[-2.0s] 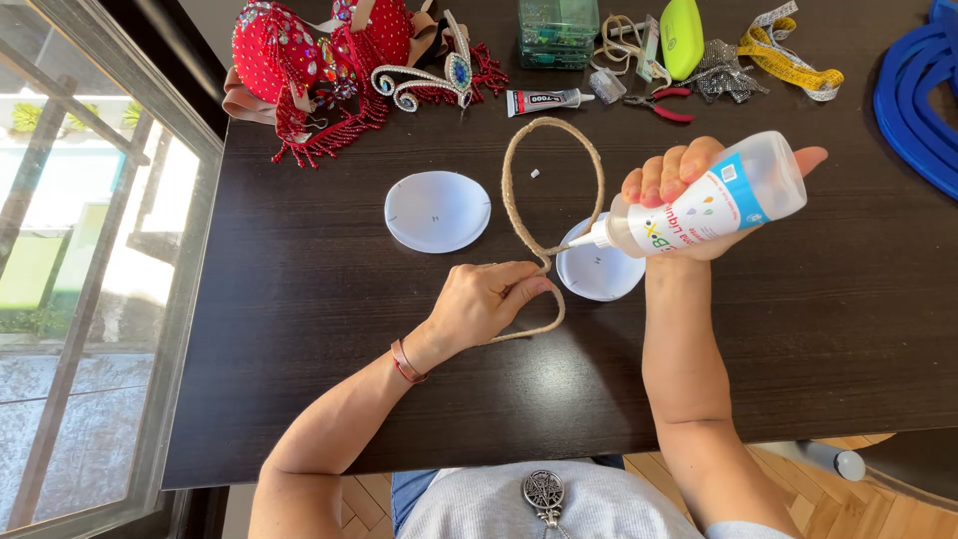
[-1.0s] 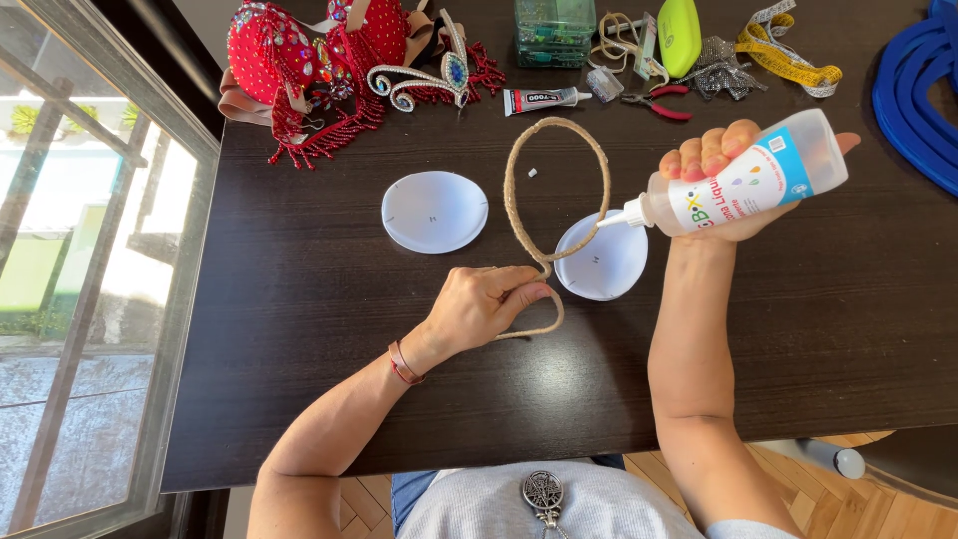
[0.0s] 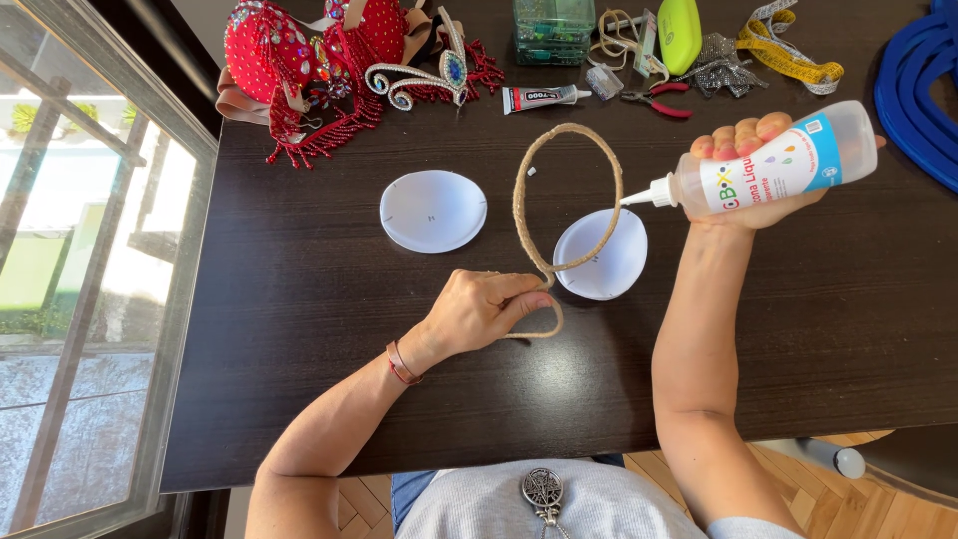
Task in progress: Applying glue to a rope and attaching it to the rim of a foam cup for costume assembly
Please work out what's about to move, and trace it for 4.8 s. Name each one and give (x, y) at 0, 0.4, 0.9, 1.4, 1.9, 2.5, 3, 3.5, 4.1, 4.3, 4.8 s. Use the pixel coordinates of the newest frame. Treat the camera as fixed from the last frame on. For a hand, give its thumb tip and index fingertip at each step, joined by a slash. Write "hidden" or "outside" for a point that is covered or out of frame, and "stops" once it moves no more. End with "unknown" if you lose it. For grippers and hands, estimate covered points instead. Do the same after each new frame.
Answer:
clear glue bottle with label: (766, 165) (775, 163) (783, 158) (780, 144) (581, 211) (530, 237) (507, 241) (497, 229) (502, 230) (503, 230) (527, 249)
figure-eight beige rope frame: (551, 273) (552, 277) (556, 282) (550, 271) (491, 208) (469, 207) (433, 201) (418, 187) (423, 187) (424, 187) (460, 205)
small white nozzle cap: (531, 171) (531, 171) (531, 171) (531, 171) (531, 171) (531, 171) (531, 174) (580, 181) (589, 210) (588, 212) hidden
left hand: (544, 302)/(542, 289) (543, 303)/(546, 292) (547, 309)/(550, 295) (547, 301)/(545, 287) (505, 233)/(486, 236) (544, 269)/(479, 234) (499, 276)/(441, 232) (491, 258)/(431, 217) (492, 253)/(434, 217) (494, 253)/(436, 216) (524, 283)/(467, 236)
right hand: (828, 171)/(764, 138) (836, 169)/(778, 131) (842, 162)/(792, 125) (902, 163)/(766, 120) (553, 255)/(587, 182) (505, 280)/(516, 227) (544, 182)/(522, 168) (582, 179)/(588, 165) (600, 205)/(617, 193) (598, 208)/(614, 194) (557, 281)/(566, 187)

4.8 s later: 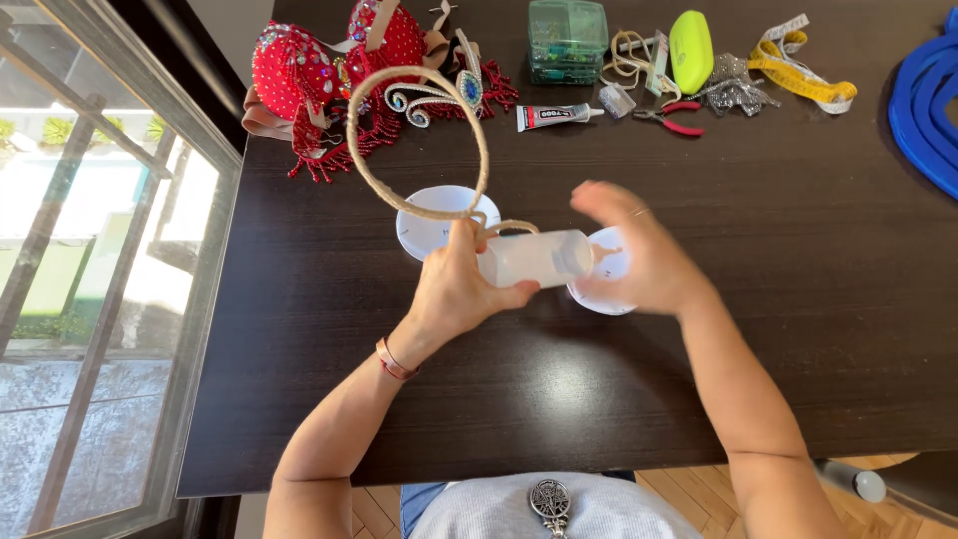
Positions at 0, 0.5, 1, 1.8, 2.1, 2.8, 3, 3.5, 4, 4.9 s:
clear glue bottle with label: (539, 259) (728, 260) (655, 238) (718, 184) (735, 160) (740, 94) (733, 82) (752, 87) (725, 67) (696, 70)
figure-eight beige rope frame: (474, 216) (510, 239) (541, 271) (544, 272) (548, 277) (558, 291) stops
left hand: (536, 292)/(480, 246) (519, 266)/(506, 274) (544, 294)/(535, 299) (545, 298)/(535, 306) (548, 303)/(538, 307) (556, 316)/(547, 320) stops
right hand: (568, 292)/(578, 199) (662, 316)/(678, 231) (589, 288)/(643, 184) (665, 225)/(722, 140) (689, 194)/(739, 120) (691, 120)/(736, 64) (682, 106)/(722, 55) (706, 108)/(751, 51) (676, 92)/(714, 41) (646, 96)/(695, 30)

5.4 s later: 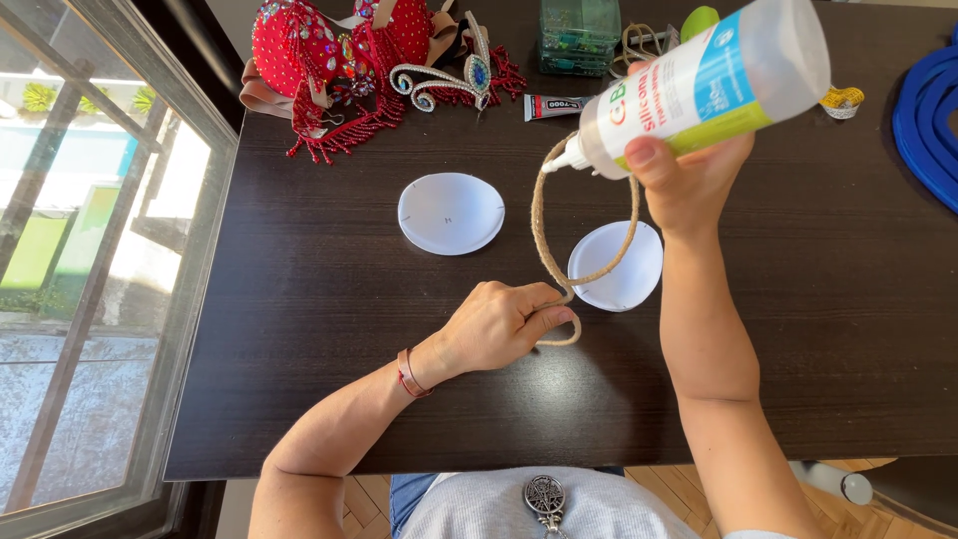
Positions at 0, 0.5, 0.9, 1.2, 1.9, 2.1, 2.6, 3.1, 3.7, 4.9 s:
clear glue bottle with label: (696, 93) (667, 169) (675, 155) (671, 170) (670, 229) (678, 239) (762, 214) (809, 133) (811, 59) (738, 129)
right hand: (635, 141)/(687, 52) (599, 229)/(664, 113) (612, 209)/(682, 97) (611, 225)/(670, 115) (614, 290)/(660, 169) (625, 298)/(666, 182) (699, 266)/(760, 165) (746, 176)/(821, 89) (744, 100)/(800, 5) (711, 198)/(692, 86)

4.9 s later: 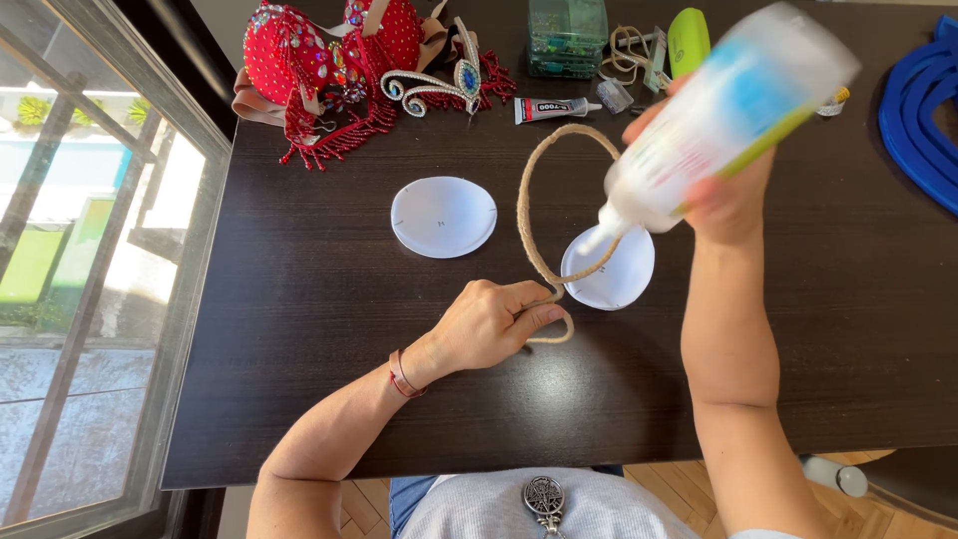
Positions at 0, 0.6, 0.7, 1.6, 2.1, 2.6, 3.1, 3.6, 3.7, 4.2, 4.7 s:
clear glue bottle with label: (718, 127) (678, 167) (668, 172) stops
figure-eight beige rope frame: (558, 284) (545, 261) (542, 256) (487, 198) (508, 224) (511, 212) (498, 205) (506, 224) (510, 227) (522, 239) (527, 247)
white foam bra cup: (608, 268) (608, 268) (608, 268) (608, 268) (608, 268) (608, 268) (614, 262) (604, 239) (611, 230) (615, 224) (601, 229)
left hand: (556, 309)/(546, 317) (544, 287)/(537, 292) (543, 282)/(536, 288) (454, 198)/(476, 233) (479, 221)/(496, 262) (511, 205)/(509, 248) (489, 195)/(491, 238) (495, 222)/(499, 241) (500, 220)/(502, 244) (512, 230)/(513, 262) (515, 236)/(518, 267)
right hand: (696, 196)/(676, 87) (670, 199)/(672, 143) (658, 204)/(659, 149) (579, 266)/(579, 274) (469, 311)/(455, 360) (479, 311)/(457, 342) (617, 279)/(670, 244) (622, 229)/(624, 188) (619, 207)/(627, 196) (633, 193)/(650, 178) (628, 209)/(634, 179)

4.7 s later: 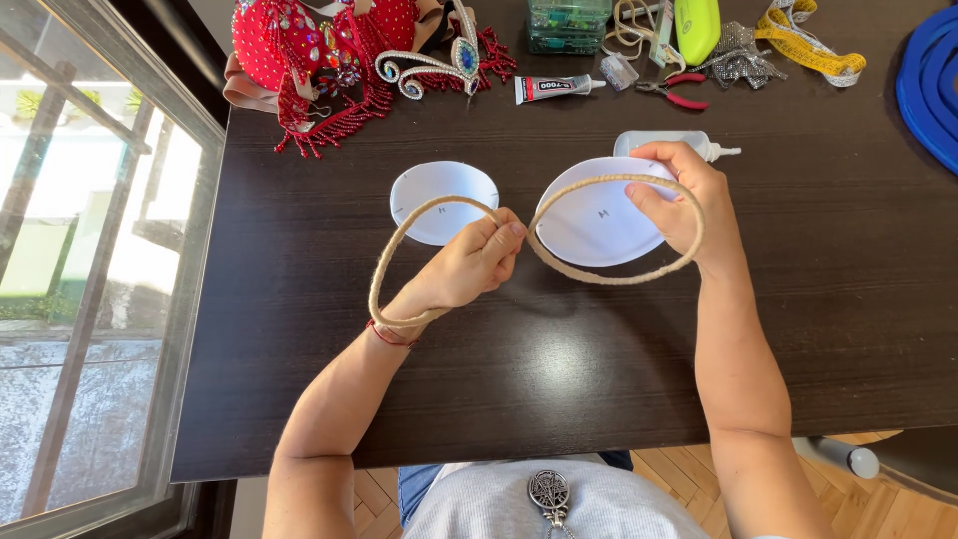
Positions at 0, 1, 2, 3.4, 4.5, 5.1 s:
figure-eight beige rope frame: (527, 232) (529, 232) (531, 232) (508, 208) (528, 226) (530, 229)
white foam bra cup: (603, 211) (605, 215) (611, 217) (585, 169) (610, 209) (612, 212)
left hand: (514, 221)/(517, 253) (517, 220)/(518, 254) (518, 224)/(522, 254) (496, 202)/(509, 228) (516, 218)/(521, 248) (516, 222)/(522, 254)
right hand: (631, 189)/(637, 158) (631, 186)/(641, 157) (680, 164)/(616, 156) (659, 176)/(600, 164) (679, 176)/(634, 158) (678, 181)/(633, 158)

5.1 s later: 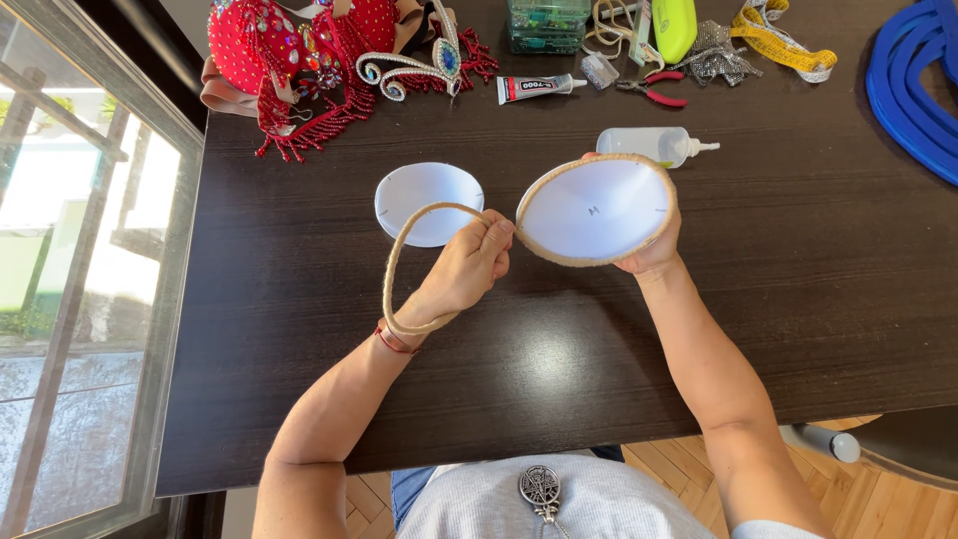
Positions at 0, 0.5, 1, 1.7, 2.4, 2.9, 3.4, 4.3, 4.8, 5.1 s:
figure-eight beige rope frame: (515, 228) (515, 228) (514, 227) (487, 221) (532, 262) (520, 278) (512, 267) (514, 267) (511, 279) (509, 280)
white foam bra cup: (596, 210) (596, 211) (594, 208) (546, 159) (557, 186) (522, 216) (500, 203) (493, 204) (487, 215) (484, 218)
left hand: (501, 221)/(508, 253) (503, 222)/(508, 254) (502, 220)/(510, 248) (476, 226)/(495, 240) (471, 243)/(494, 246) (501, 175)/(528, 162) (460, 164)/(483, 161) (448, 172)/(474, 162) (450, 193)/(516, 154) (457, 195)/(505, 160)
right hand: (660, 178)/(615, 155) (659, 173)/(601, 153) (679, 161)/(602, 143) (611, 173)/(607, 150) (603, 163)/(605, 153) (557, 195)/(559, 174) (535, 275)/(534, 265) (529, 271)/(529, 297) (527, 284)/(529, 310) (527, 284)/(530, 311)

